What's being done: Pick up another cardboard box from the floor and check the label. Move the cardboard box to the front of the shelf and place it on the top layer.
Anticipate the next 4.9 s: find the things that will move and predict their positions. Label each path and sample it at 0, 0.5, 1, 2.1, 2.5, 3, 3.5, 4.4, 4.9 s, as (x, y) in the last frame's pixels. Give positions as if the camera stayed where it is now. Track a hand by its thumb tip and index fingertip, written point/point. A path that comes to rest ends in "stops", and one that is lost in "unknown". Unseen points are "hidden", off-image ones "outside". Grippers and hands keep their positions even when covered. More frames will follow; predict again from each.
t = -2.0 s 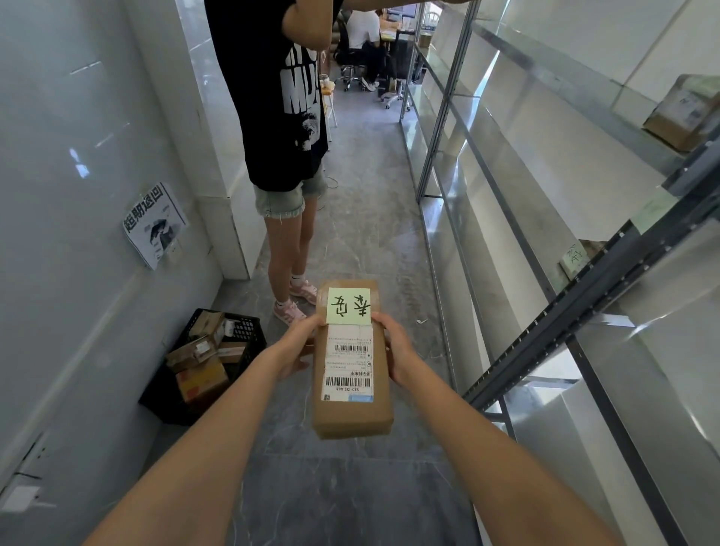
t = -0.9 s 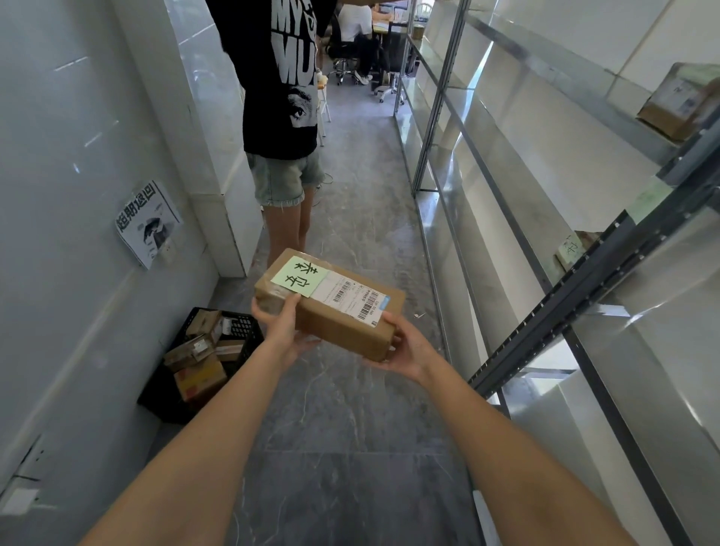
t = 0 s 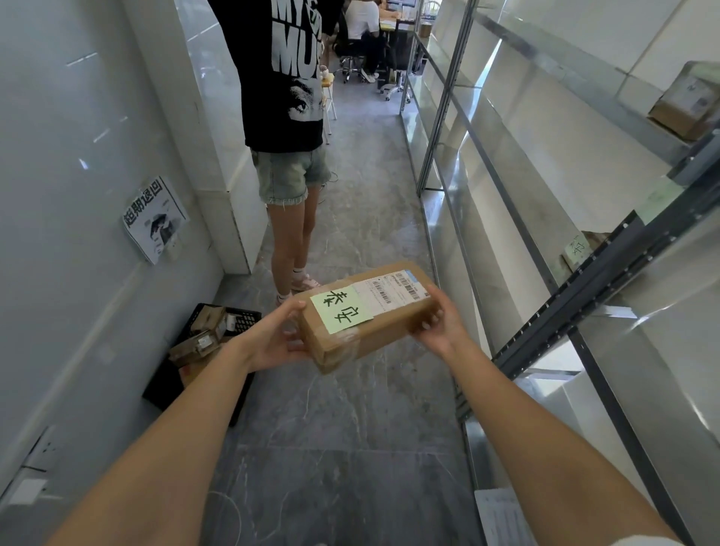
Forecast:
brown cardboard box with green 泰安 note: (367, 314) (371, 315) (356, 307) (377, 305) (431, 316) (467, 315) (552, 393) outside outside
left hand: (310, 308)/(317, 314) (339, 312)/(343, 342) (334, 282)/(334, 291) (357, 278)/(351, 285) (419, 286)/(415, 295) (461, 282)/(456, 294) (557, 354)/(544, 368) outside unknown
right hand: (420, 289)/(415, 296) (396, 292)/(389, 297) (378, 288)/(368, 290) (404, 292)/(391, 287) (460, 300)/(456, 293) (499, 313)/(499, 304) (597, 406)/(598, 397) outside unknown

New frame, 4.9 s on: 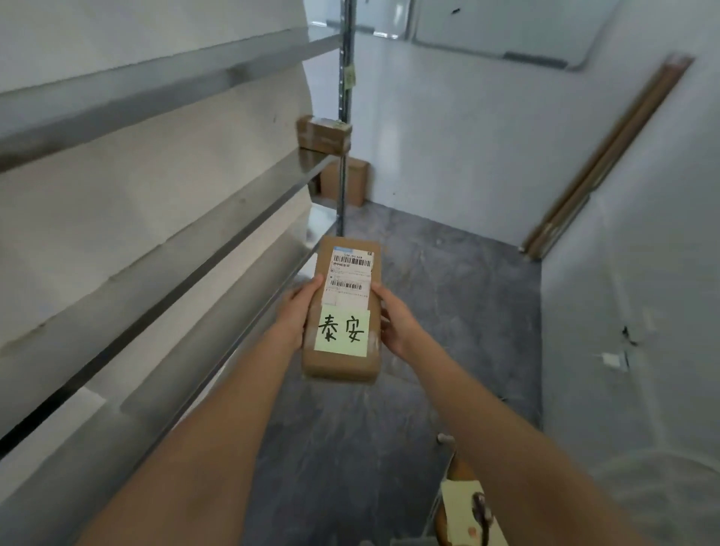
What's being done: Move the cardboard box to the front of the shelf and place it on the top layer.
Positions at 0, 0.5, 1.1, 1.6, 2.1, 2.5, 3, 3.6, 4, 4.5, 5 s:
brown cardboard box with green 泰安 note: (344, 308) (438, 284) (436, 232) (454, 197) (453, 173) (458, 158) (467, 135) (432, 111) (410, 104) (399, 91) (394, 76)
left hand: (329, 276)/(328, 290) (422, 255)/(426, 267) (422, 205)/(419, 210) (440, 175)/(438, 179) (441, 154)/(439, 159) (449, 141)/(447, 145) (456, 119)/(452, 124) (421, 97)/(416, 105) (400, 91)/(397, 100) (392, 77)/(387, 85) (387, 61)/(381, 69)
right hand: (370, 286)/(364, 296) (468, 264)/(459, 278) (459, 214)/(452, 230) (472, 181)/(467, 196) (468, 159)/(465, 173) (474, 144)/(470, 159) (478, 118)/(473, 135) (438, 97)/(435, 110) (412, 89)/(406, 102) (397, 75)/(391, 88) (398, 52)/(381, 72)

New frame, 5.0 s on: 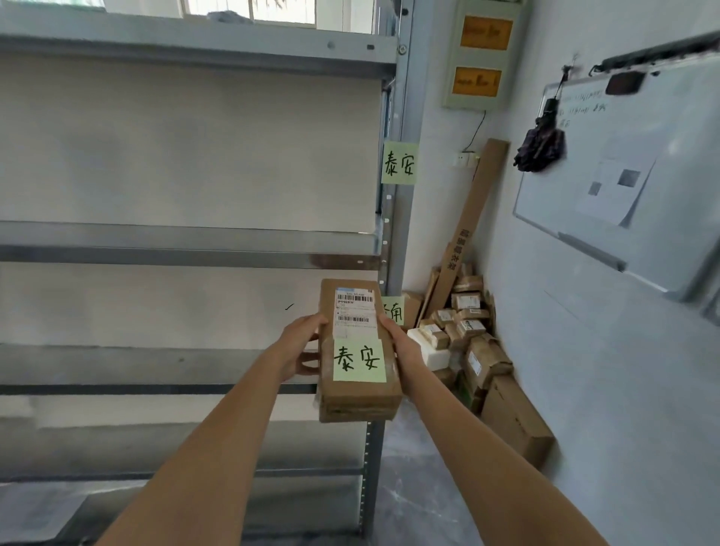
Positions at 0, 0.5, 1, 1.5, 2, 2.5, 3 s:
brown cardboard box with green 泰安 note: (357, 349) (344, 302) (332, 243) (321, 226) (312, 216) (315, 222) (321, 227)
left hand: (329, 320)/(333, 326) (313, 277)/(317, 284) (298, 226)/(313, 237) (284, 198)/(274, 206) (288, 205)/(270, 204) (269, 210)/(276, 211) (273, 202)/(274, 217)
right hand: (372, 316)/(375, 330) (372, 278)/(364, 292) (354, 219)/(351, 233) (350, 203)/(350, 226) (330, 202)/(361, 233) (333, 214)/(361, 229) (347, 212)/(366, 233)

